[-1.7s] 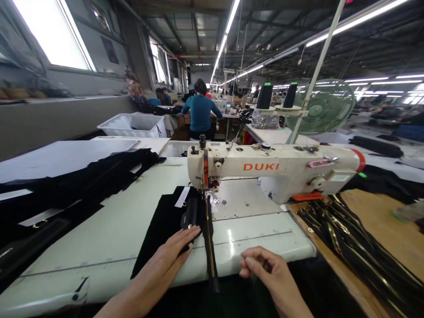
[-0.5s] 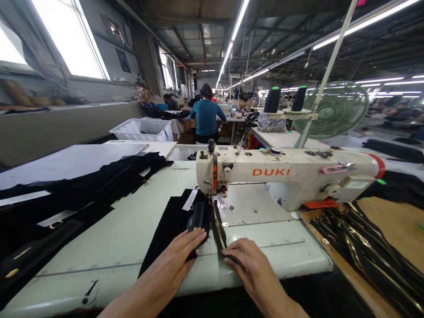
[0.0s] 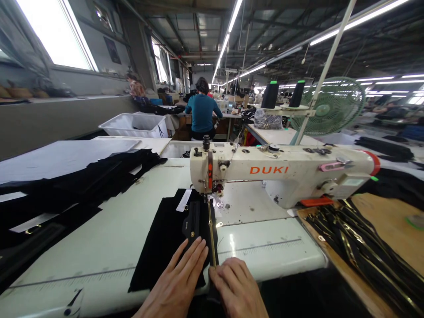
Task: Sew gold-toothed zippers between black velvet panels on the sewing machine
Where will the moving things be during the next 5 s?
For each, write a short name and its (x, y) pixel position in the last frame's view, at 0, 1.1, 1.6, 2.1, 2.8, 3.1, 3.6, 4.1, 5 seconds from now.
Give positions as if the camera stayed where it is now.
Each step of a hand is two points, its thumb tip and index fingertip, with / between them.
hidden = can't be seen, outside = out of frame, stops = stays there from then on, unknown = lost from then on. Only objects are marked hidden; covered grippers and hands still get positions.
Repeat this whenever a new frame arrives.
black velvet panel with leather trim and white label: (170, 237) hidden hidden hidden (174, 210) (175, 208) (174, 212) (176, 209) (175, 199)
gold-toothed black zipper: (212, 237) (210, 228) (210, 219) (211, 220) (210, 226) (211, 228) (209, 233) (210, 228) (208, 217)
right hand: (218, 279)/(209, 269) (217, 220)/(204, 213) (217, 213)/(204, 207) (218, 217)/(215, 205) (218, 210)/(215, 209) (216, 204)/(215, 206) (214, 201)/(217, 203) (210, 194)/(212, 190) (217, 209)/(209, 203)

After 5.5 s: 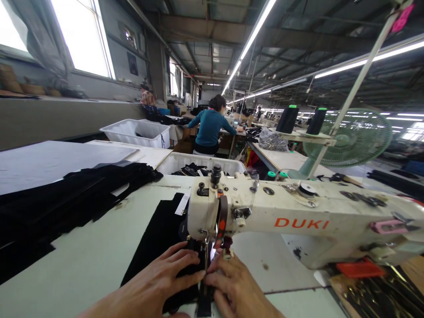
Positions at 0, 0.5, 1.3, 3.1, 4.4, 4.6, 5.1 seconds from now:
black velvet panel with leather trim and white label: (163, 234) (165, 223) (163, 224) (256, 293) (253, 276) stops
gold-toothed black zipper: (205, 269) (205, 262) (203, 264) (206, 296) (206, 284) stops
plain black velvet panel: hidden hidden hidden (155, 293) (160, 277) stops
left hand: outside/(209, 273) (189, 296)/(208, 259) (191, 294)/(208, 256) outside/(200, 302) (193, 305)/(214, 274) (199, 312)/(213, 275) (197, 311)/(210, 273)
right hand: (218, 287)/(202, 285) (218, 278)/(198, 263) (217, 273)/(199, 259) (215, 308)/(202, 288) (214, 290)/(204, 274) stops

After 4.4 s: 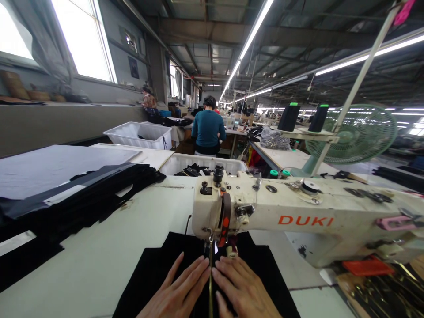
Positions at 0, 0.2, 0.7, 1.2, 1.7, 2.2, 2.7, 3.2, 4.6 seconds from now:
black velvet panel with leather trim and white label: (258, 274) (259, 274) (258, 271) (257, 265) (256, 266) (258, 266) (259, 265) (256, 276) outside
gold-toothed black zipper: (211, 283) (211, 282) (210, 280) (211, 277) (210, 280) (211, 281) (210, 278) (210, 287) outside
plain black velvet panel: (166, 276) (167, 274) (165, 274) (167, 268) (164, 270) (164, 272) (164, 271) (162, 281) outside
left hand: (199, 303)/(219, 273) (205, 311)/(218, 273) (203, 309)/(214, 272) (201, 298)/(213, 260) (201, 300)/(211, 259) (199, 306)/(211, 262) (199, 299)/(212, 258) (201, 298)/(213, 258) outside
right hand: (219, 288)/(209, 272) (219, 286)/(210, 271) (219, 285)/(210, 272) (220, 274)/(207, 255) (224, 274)/(209, 258) (230, 264)/(218, 246) (219, 268)/(213, 246) (220, 263)/(211, 242) outside

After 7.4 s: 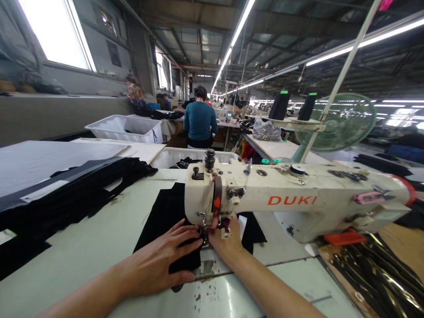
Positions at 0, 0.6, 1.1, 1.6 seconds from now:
left hand: (191, 277)/(206, 243) (190, 251)/(205, 241) (190, 254)/(212, 242) (192, 251)/(209, 237)
right hand: (213, 226)/(211, 230) (208, 241)/(205, 243) (208, 243)/(206, 243) (210, 240)/(207, 239)

